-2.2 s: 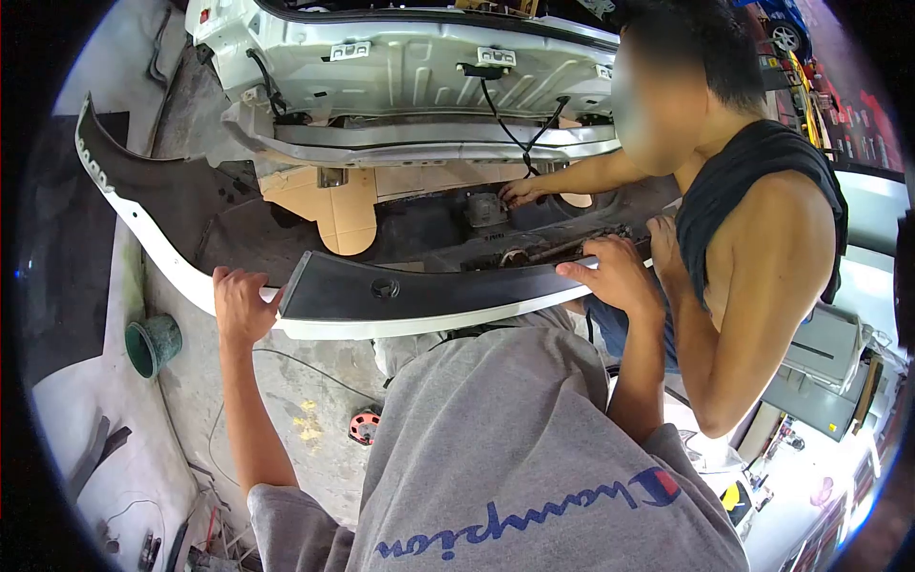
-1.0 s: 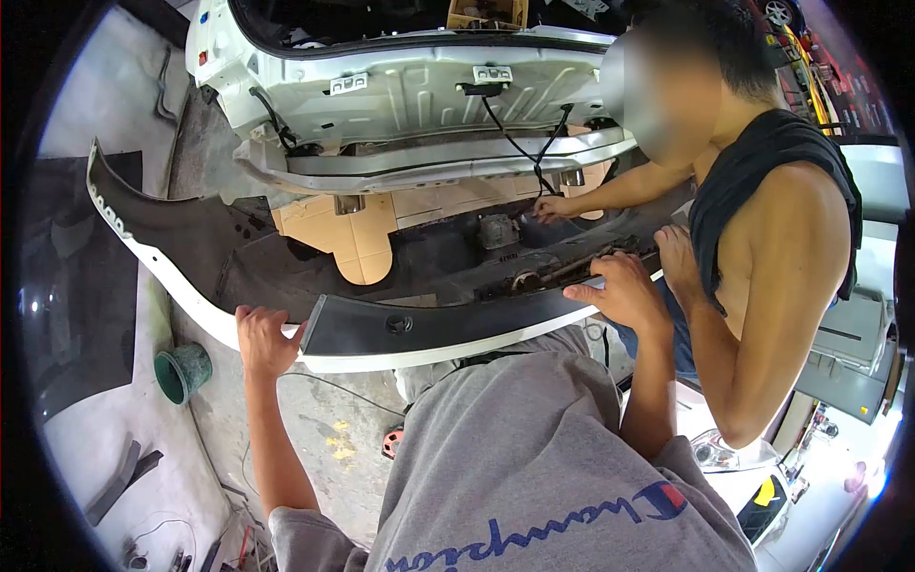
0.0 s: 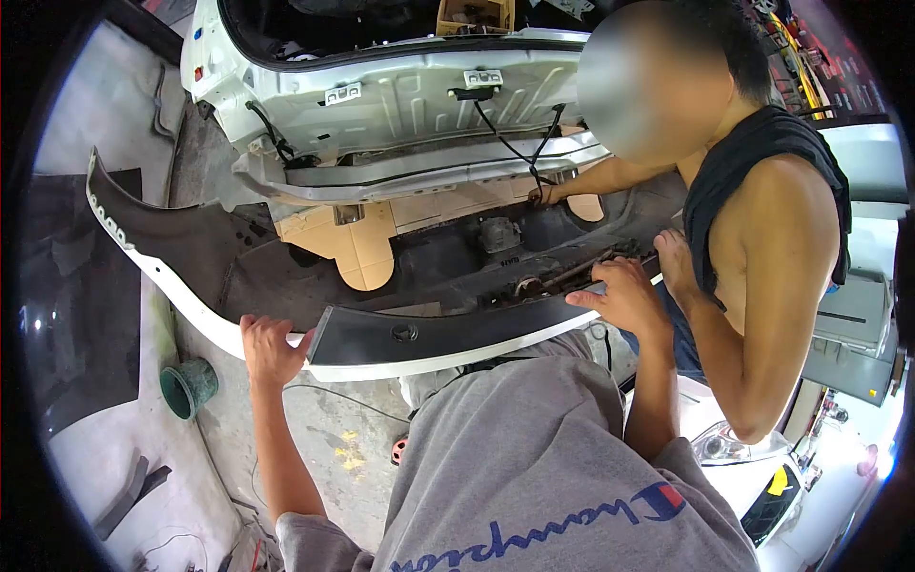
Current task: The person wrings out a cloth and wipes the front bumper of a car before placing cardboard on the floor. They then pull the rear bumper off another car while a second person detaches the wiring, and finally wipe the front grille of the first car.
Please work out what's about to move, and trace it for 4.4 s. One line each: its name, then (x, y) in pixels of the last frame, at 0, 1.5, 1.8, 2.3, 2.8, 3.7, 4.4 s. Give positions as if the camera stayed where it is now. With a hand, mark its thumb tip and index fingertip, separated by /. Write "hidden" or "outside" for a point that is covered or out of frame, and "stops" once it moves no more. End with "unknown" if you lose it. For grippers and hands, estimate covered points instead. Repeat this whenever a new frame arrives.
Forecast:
white rear bumper with black trim: (452, 300) (425, 300) (437, 302) (432, 296) (425, 301) (414, 319) (416, 321)
left hand: (307, 333)/(288, 338) (314, 334)/(286, 343) (321, 340)/(292, 347) (317, 341)/(290, 348) (307, 303)/(310, 306) (341, 311)/(338, 341) (351, 317)/(351, 334)
right hand: (566, 301)/(598, 284) (550, 317)/(587, 300) (564, 316)/(598, 298) (549, 328)/(583, 306) (546, 328)/(583, 310) (554, 316)/(583, 301) (555, 313)/(585, 302)

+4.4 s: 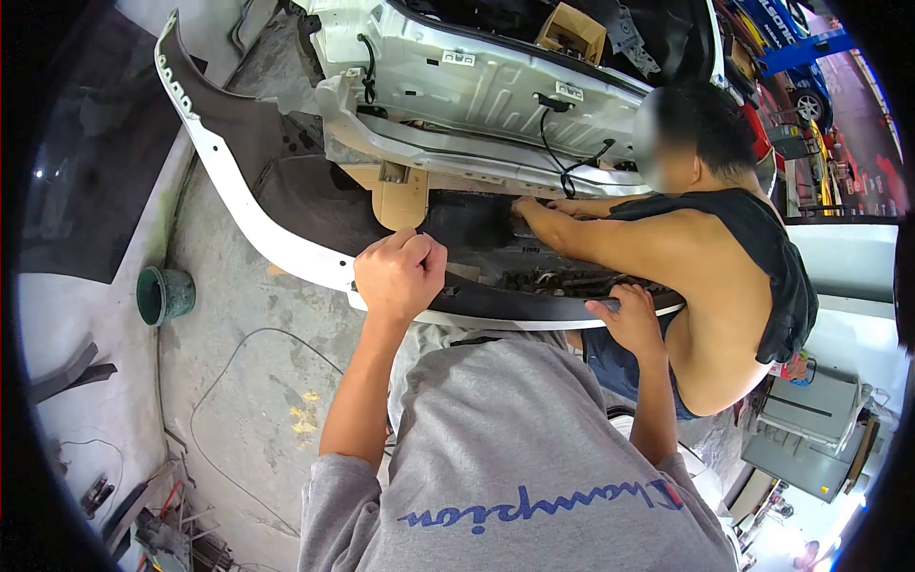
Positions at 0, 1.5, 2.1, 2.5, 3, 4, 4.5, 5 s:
white rear bumper with black trim: (476, 272) (479, 273) (477, 272) (475, 272) (486, 275) (490, 270) (479, 279) (457, 278)
left hand: (428, 243)/(423, 259) (429, 244)/(421, 260) (427, 245)/(422, 259) (425, 246)/(420, 259) (418, 245)/(405, 270) stops
right hand: (589, 305)/(614, 305) (585, 307)/(611, 304) (580, 305)/(606, 303) (577, 306)/(601, 301) stops

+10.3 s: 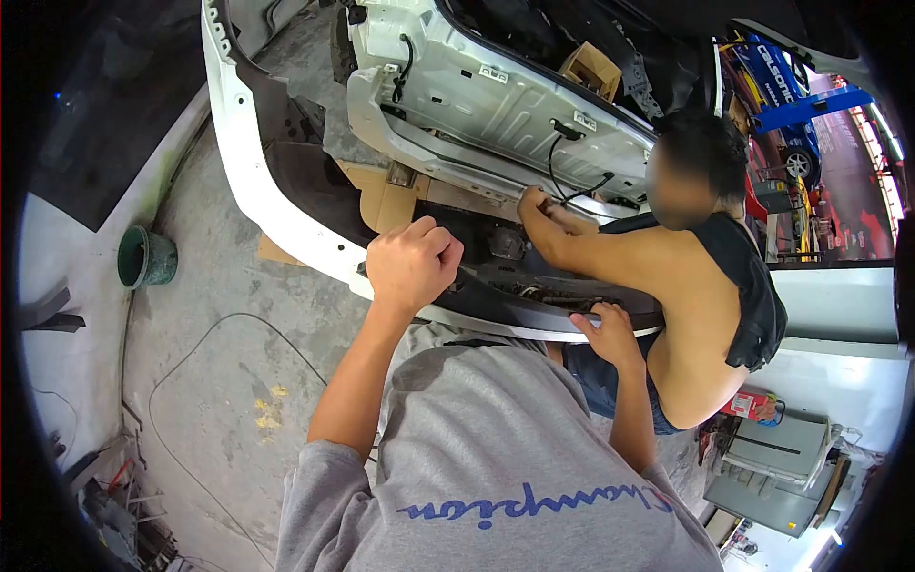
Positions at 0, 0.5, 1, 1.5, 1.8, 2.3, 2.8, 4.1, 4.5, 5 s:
left hand: (448, 237)/(434, 255) (447, 240)/(436, 255) (439, 234)/(428, 247) (431, 229)/(426, 239) (433, 231)/(426, 241) (436, 234)/(429, 244) (439, 236)/(434, 247) (444, 248)/(438, 261) (446, 246)/(438, 259) (448, 242)/(438, 258)

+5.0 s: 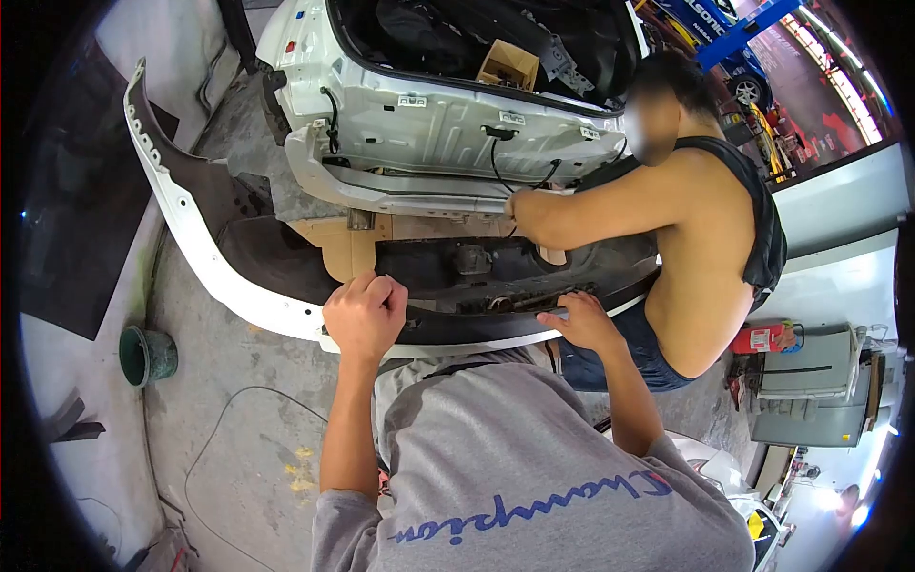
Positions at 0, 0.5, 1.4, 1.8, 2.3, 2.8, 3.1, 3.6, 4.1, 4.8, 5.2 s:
white rear bumper with black trim: (436, 303) (436, 303) (436, 304) (436, 303) (435, 302) (434, 300) (438, 301) (441, 305) (440, 310) (436, 307) (458, 270)
left hand: (390, 281)/(384, 298) (390, 283)/(387, 296) (388, 282)/(385, 295) (386, 283)/(385, 294) (389, 283)/(385, 298) (388, 276)/(383, 294) (389, 277)/(385, 295) (398, 284)/(394, 301) (399, 292)/(395, 303) (368, 269)/(359, 291) (357, 245)/(350, 261)
right hand: (538, 320)/(558, 306) (538, 319)/(559, 304) (538, 316)/(559, 303) (538, 316)/(559, 302) (538, 318)/(558, 302) (537, 315)/(559, 301) (537, 317)/(560, 302) (542, 320)/(562, 307) (542, 323)/(552, 297) (523, 329)/(546, 315) (589, 278)/(619, 273)

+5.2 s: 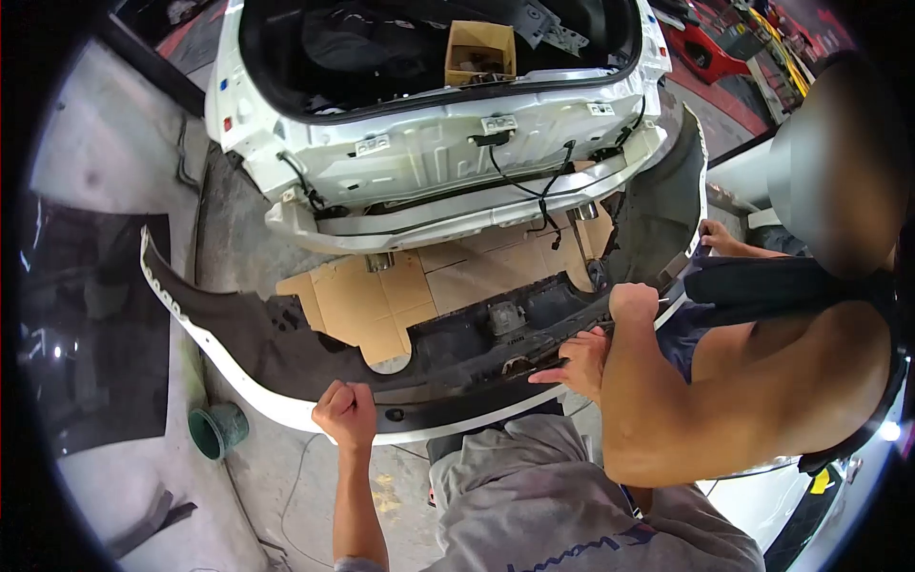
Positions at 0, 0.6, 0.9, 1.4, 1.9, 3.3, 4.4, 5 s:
white rear bumper with black trim: (465, 372) (451, 345) (426, 332) (438, 317) (433, 319) (473, 314) stops
left hand: (352, 385)/(350, 409) (342, 345)/(340, 362) (337, 321)/(333, 338) (340, 327)/(339, 344) (339, 319)/(338, 334) (353, 352)/(337, 334) (372, 469)/(373, 462) (305, 461)/(301, 463)
right hand: (614, 361)/(651, 347) (509, 344)/(536, 327) (488, 329)/(519, 313) (474, 330)/(504, 318) (464, 323)/(493, 312) (489, 438)/(496, 430) (500, 554)/(497, 552) (410, 568)/(407, 566)

